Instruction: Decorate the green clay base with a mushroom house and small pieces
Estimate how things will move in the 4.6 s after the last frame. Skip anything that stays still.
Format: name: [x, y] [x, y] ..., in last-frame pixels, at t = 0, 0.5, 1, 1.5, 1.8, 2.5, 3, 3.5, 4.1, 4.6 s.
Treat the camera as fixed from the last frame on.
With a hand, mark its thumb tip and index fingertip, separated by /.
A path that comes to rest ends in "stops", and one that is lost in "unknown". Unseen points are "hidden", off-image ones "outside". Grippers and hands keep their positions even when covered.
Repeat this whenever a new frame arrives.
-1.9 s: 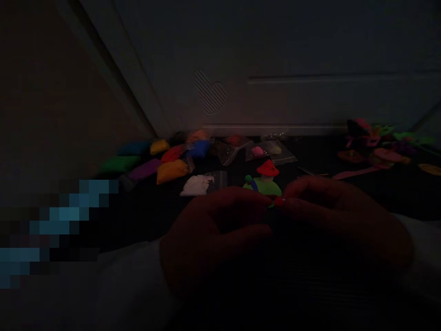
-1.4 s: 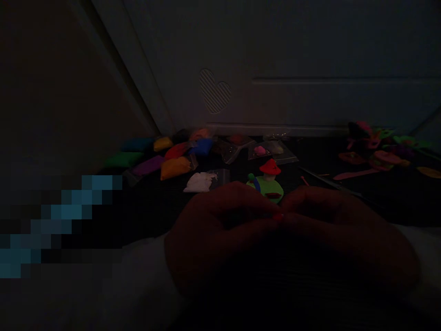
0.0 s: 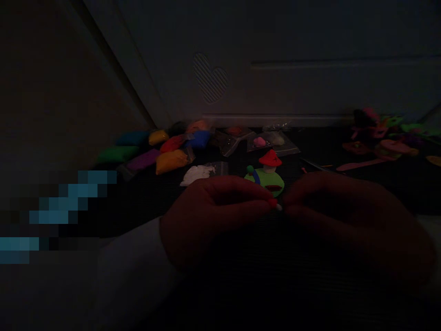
tiny red and white clay mushroom: [275, 204] [263, 208] [263, 217] [271, 222] [268, 222] [262, 220] [256, 220] stops
bag of dark brown clay: [226, 143] [226, 143] [226, 143] [226, 143] [226, 143] [226, 143] [226, 143] [226, 143] [226, 143] [224, 101]
left hand: [270, 206]/[274, 200] [264, 212]/[265, 209] [263, 219]/[264, 218] [266, 225]/[268, 221] [268, 227]/[273, 222] [258, 222]/[262, 218] [248, 200]/[251, 200] [228, 161]/[226, 160] [203, 114]/[202, 112] [238, 117]/[240, 110]
right hand: [286, 216]/[282, 208] [291, 201]/[288, 195] [289, 193]/[283, 190] [290, 196]/[284, 194] [288, 195]/[282, 192] [293, 186]/[287, 182] [298, 199]/[290, 201] [292, 198]/[290, 200] [292, 198]/[284, 200] [287, 193]/[277, 189]

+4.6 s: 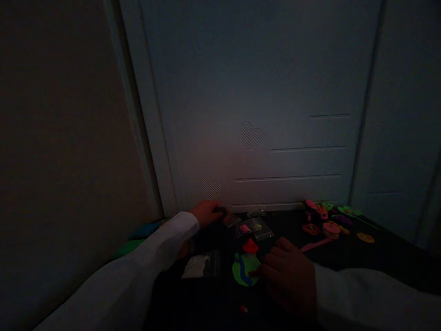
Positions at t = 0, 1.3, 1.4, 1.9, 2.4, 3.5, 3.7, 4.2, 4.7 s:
bag of dark brown clay: [220, 212] hidden hidden [246, 184] [245, 187] [243, 195] [244, 199] [238, 186] [241, 189]
left hand: [229, 214]/[231, 208] [255, 178]/[254, 189] [254, 179]/[254, 189] [248, 182]/[251, 186] [247, 178]/[249, 182] [251, 192]/[250, 187] [248, 191]/[247, 188] [241, 188]/[246, 185] [245, 192]/[249, 188]
right hand: [268, 280]/[262, 276] [254, 188]/[257, 187] [253, 190]/[257, 187] [248, 187]/[252, 186] [245, 188]/[247, 187] [248, 188]/[249, 183] [242, 195]/[244, 192] [253, 186]/[250, 181] [253, 189]/[253, 189]

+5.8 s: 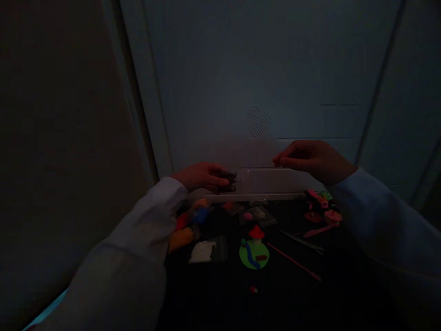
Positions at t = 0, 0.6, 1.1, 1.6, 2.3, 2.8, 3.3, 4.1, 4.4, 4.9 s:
bag of dark brown clay: [229, 181] [239, 187] [242, 186] [241, 185] [242, 191] [247, 184] [220, 190] [221, 217] stops
small dark brown clay piece: hidden hidden hidden hidden hidden hidden [273, 168] [265, 173] stops
left hand: [230, 181]/[233, 180] [239, 189]/[241, 187] [242, 188]/[243, 185] [242, 185]/[244, 182] [248, 177]/[246, 178] [250, 166]/[249, 170] [226, 175]/[225, 173] [249, 181]/[247, 176] [250, 179]/[248, 176] [249, 173]/[247, 175]
right hand: [280, 164]/[281, 164] [265, 170]/[261, 174] [254, 179]/[252, 180] [254, 179]/[253, 180] [253, 185]/[253, 182] [259, 174]/[262, 175] [271, 167]/[268, 169] [262, 172]/[257, 176] [259, 179]/[255, 184] [261, 173]/[256, 177]

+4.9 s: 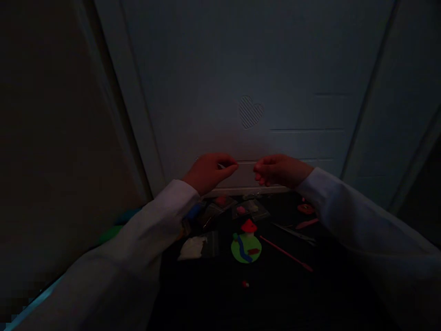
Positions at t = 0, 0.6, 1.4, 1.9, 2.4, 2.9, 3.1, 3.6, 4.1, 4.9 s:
left hand: [239, 167]/[238, 169] [243, 166]/[242, 165] [238, 153]/[236, 155] [254, 220]/[259, 225] [243, 279]/[249, 276] [242, 273]/[248, 276] stops
right hand: [253, 167]/[248, 171] [250, 166]/[246, 170] [251, 165]/[256, 170] [278, 268]/[276, 260] [274, 303]/[271, 295] [285, 285]/[275, 286] [288, 293]/[272, 292] [291, 287]/[270, 284] [292, 293]/[271, 291] [293, 304]/[269, 297]

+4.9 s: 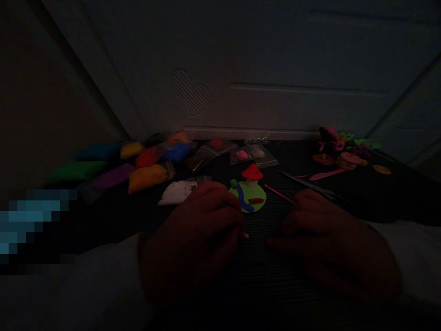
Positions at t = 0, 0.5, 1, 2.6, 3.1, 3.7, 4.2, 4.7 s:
thin pink stick tool: [280, 194] [280, 194] [280, 194] [290, 198] [332, 152] [300, 169] stops
pink plastic clay knife: [329, 173] [329, 173] [329, 173] [329, 173] [329, 173] [325, 177] [323, 180] [342, 169]
right hand: [300, 260]/[270, 250] [304, 269]/[270, 257] [306, 271]/[273, 252] [301, 204]/[304, 204] [339, 161]/[337, 160] [304, 177]/[302, 170] [332, 185]/[329, 180] [338, 171]/[340, 167]

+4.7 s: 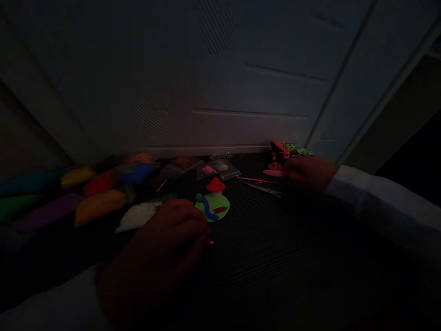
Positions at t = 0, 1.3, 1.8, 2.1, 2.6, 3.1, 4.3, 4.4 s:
pink plastic clay knife: [287, 175] [256, 250] [253, 250] [252, 250] [248, 249] [244, 260] stops
left hand: [202, 235]/[211, 237] [198, 235]/[208, 234] [200, 234]/[209, 234] [200, 234]/[209, 232] [223, 266]/[221, 239] [225, 264]/[223, 247] [225, 261]/[227, 249] [225, 263]/[228, 249]
right hand: [285, 176]/[287, 173] [278, 250]/[267, 245] unknown

